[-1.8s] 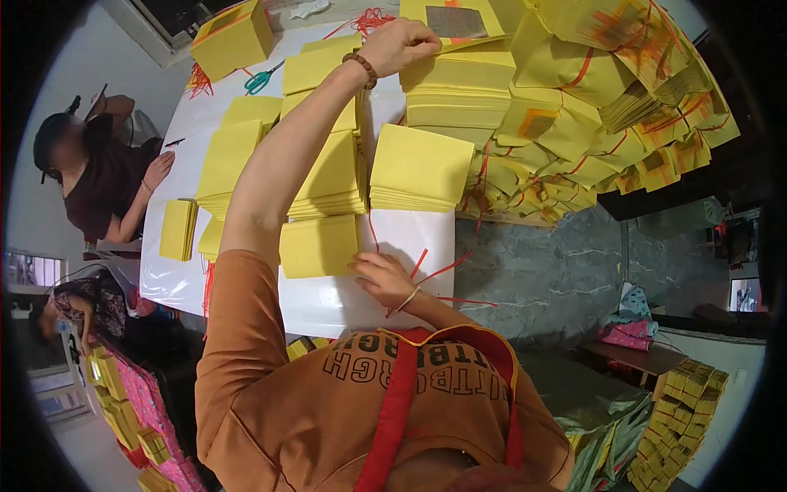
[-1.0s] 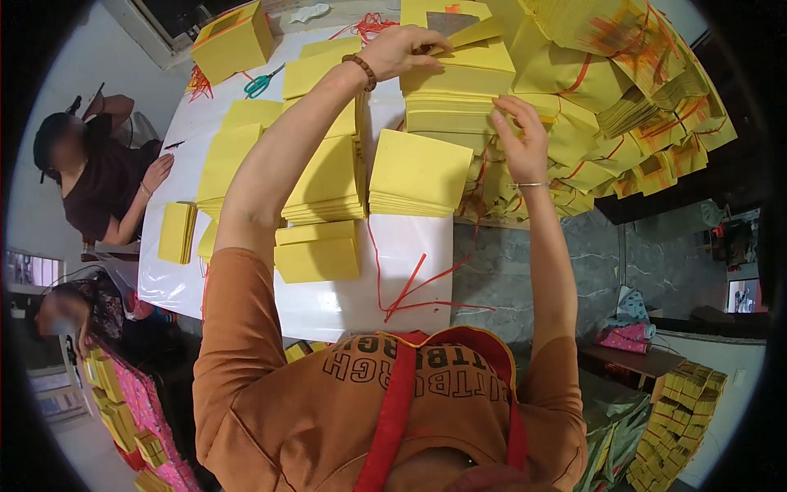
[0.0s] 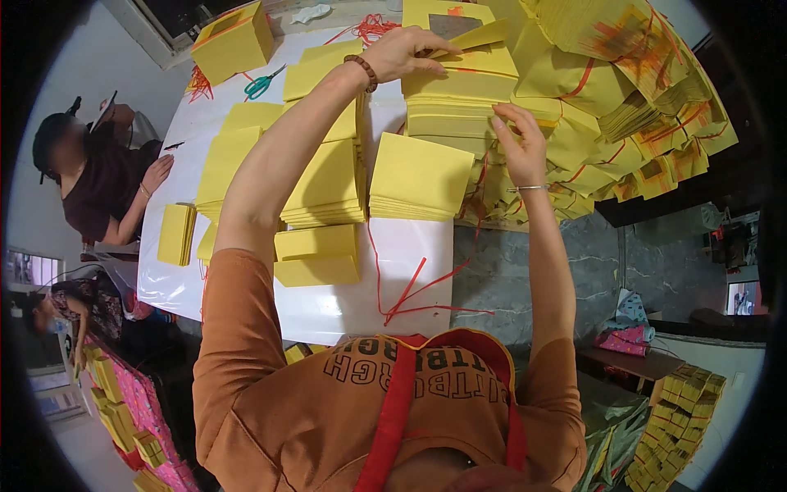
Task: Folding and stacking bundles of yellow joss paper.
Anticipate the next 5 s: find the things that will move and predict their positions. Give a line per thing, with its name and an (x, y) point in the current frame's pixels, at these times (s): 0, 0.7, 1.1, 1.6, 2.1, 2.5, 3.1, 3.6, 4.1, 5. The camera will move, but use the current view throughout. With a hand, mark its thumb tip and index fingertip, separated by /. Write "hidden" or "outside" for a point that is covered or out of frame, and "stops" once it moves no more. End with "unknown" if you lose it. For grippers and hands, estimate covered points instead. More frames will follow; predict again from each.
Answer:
yellow joss paper bundle with silver foil: (456, 28) (483, 58) (445, 253) (416, 291) (422, 282) (416, 283) (416, 284) (416, 280) (398, 289) (326, 252)
left hand: (444, 70)/(457, 51) (443, 70)/(472, 49) (397, 311)/(418, 305) (389, 321)/(396, 310) (391, 299)/(387, 288) (387, 294)/(375, 266) (421, 307)/(428, 279) (415, 315)/(423, 283) (421, 322)/(431, 308) (313, 270)/(326, 249)
right hand: (498, 121)/(497, 109) (517, 114)/(532, 93) (477, 281)/(477, 272) (444, 329)/(445, 316) (446, 295)/(451, 293) (441, 288)/(448, 284) (440, 292)/(447, 287) (419, 313)/(430, 286) (396, 286)/(383, 265) (358, 248)/(361, 245)

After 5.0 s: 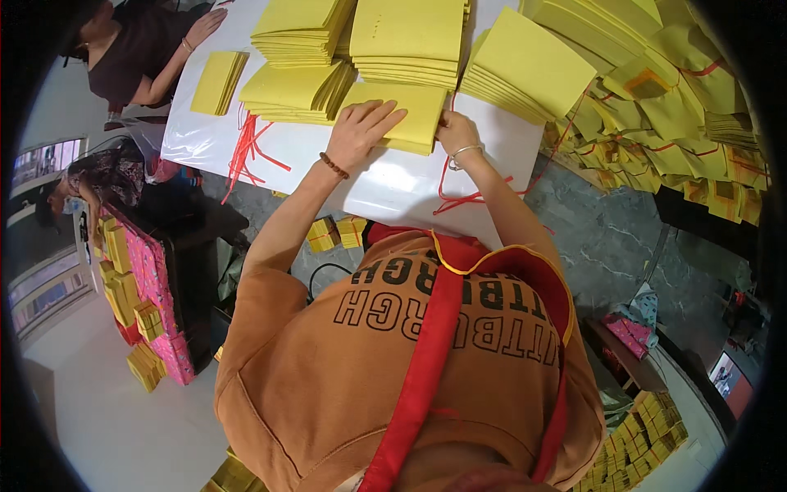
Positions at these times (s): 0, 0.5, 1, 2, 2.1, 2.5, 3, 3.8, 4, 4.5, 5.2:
yellow joss paper bundle with silver foil: hidden hidden outside outside outside outside outside (577, 181) (525, 179) (480, 195) (481, 186)
left hand: (377, 131)/(401, 111) (393, 148)/(403, 120) (392, 148)/(399, 129) outside outside outside outside (521, 182)/(553, 183) (490, 210)/(509, 207) (435, 211)/(452, 202) (445, 197)/(443, 175)
right hand: (432, 123)/(435, 121) (437, 117)/(440, 113) (409, 153)/(407, 144) (406, 153)/(403, 145) (406, 154)/(403, 145) (405, 155)/(402, 145) (405, 154)/(402, 143) (536, 178)/(565, 168) (539, 206)/(550, 198) (500, 232)/(501, 221) (507, 207)/(503, 210)

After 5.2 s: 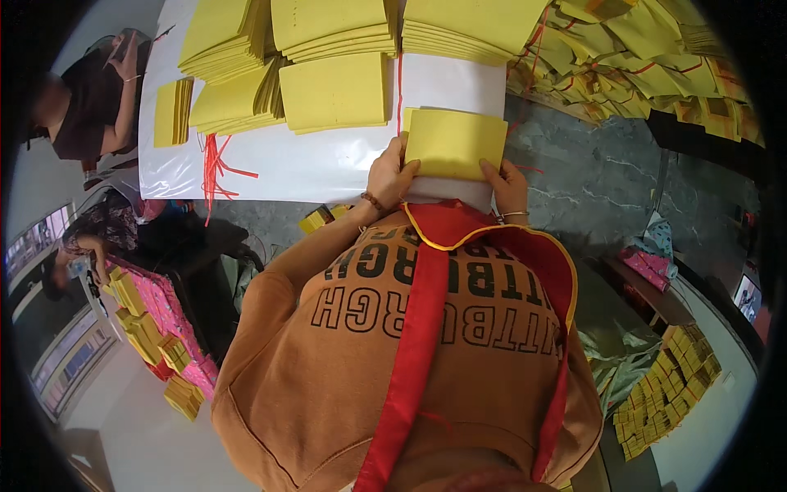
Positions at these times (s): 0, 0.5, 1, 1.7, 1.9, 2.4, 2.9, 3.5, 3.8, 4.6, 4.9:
yellow joss paper bundle with silver foil: (455, 144) (450, 144) (450, 143) (450, 140) (450, 139) (375, 91) (340, 97) (341, 92) stops
left hand: (417, 163)/(411, 141) (409, 165)/(402, 128) (457, 168)/(474, 149) (457, 179)/(464, 151) (458, 170)/(470, 148) (352, 117)/(375, 84) (344, 122)/(356, 89) (360, 105)/(365, 85) outside outside outside
right hand: (486, 160)/(484, 164) (480, 157)/(489, 166) (481, 155)/(489, 163) (463, 161)/(476, 135) (474, 158)/(481, 133) (502, 141)/(505, 120) (417, 139)/(407, 121) (383, 138)/(382, 118) (383, 140)/(379, 119) stops

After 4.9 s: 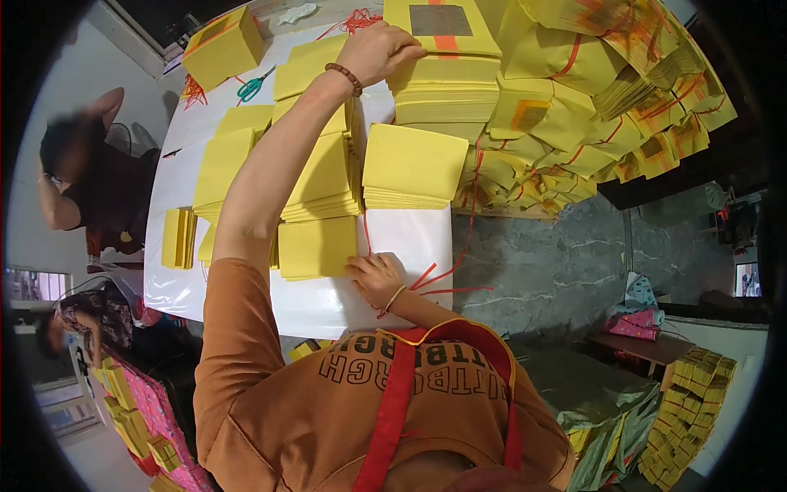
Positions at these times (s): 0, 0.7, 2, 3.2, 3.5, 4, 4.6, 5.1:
yellow joss paper bundle with silver foil: (441, 23) (435, 141) (417, 294) (413, 277) (414, 277) (412, 274) (414, 272) (392, 274)
left hand: (420, 53)/(413, 46) (364, 145)/(392, 114) (377, 321)/(389, 312) (385, 294)/(377, 270) (421, 295)/(427, 272) (422, 293)/(427, 270) (411, 301)/(421, 278) (368, 287)/(380, 267)
right hand: (357, 282)/(349, 269) (425, 254)/(493, 235) (442, 321)/(444, 316) (445, 280)/(449, 286) (445, 282)/(450, 286) (425, 293)/(438, 271) (425, 289)/(433, 264) (482, 264)/(495, 245)

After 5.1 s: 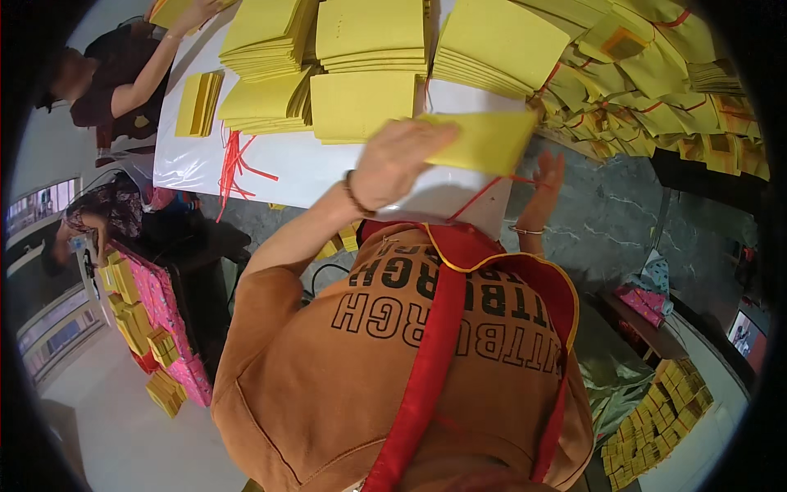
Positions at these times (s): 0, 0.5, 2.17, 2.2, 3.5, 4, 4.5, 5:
yellow joss paper bundle with silver foil: (473, 140) (424, 120) (371, 106) stops
yellow joss paper bundle with silver foil: hidden hidden outside outside outside outside hidden (518, 183)
red plastic string: (487, 191) (424, 199) (498, 184) (501, 182) (538, 174) stops
left hand: (431, 155)/(455, 131) (377, 139)/(402, 112) (377, 109)/(380, 90) (380, 99)/(383, 85) outside outside unknown
right hand: (550, 170)/(565, 157) (428, 189)/(456, 129) (540, 152)/(518, 149) (545, 147)/(524, 141) (513, 139)/(501, 133) (509, 138)/(497, 132) (531, 134)/(528, 124) (540, 194)/(549, 188)

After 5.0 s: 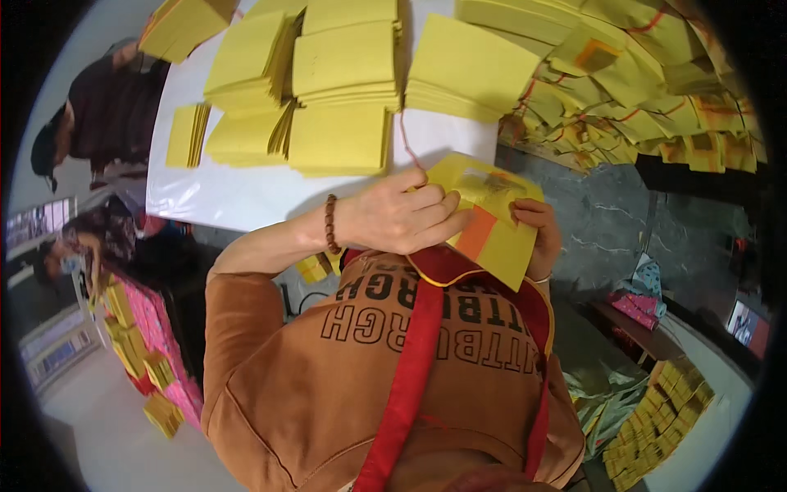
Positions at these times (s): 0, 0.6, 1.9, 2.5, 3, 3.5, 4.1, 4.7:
yellow joss paper bundle with silver foil: (483, 214) (443, 217) (445, 202) (443, 200) (445, 200) (444, 200) (396, 166) (345, 144)
left hand: (435, 221)/(457, 210) (405, 244)/(419, 235) (426, 216)/(435, 193) (448, 235)/(463, 208) (440, 221)/(454, 202) (443, 238)/(454, 202) (361, 176)/(384, 151) (343, 166)/(351, 137)
right hand: (508, 221)/(517, 214) (465, 257)/(464, 247) (467, 217)/(475, 219) (467, 216)/(474, 216) (438, 223)/(453, 194) (463, 214)/(479, 186) (529, 201)/(524, 186) (406, 189)/(399, 168)

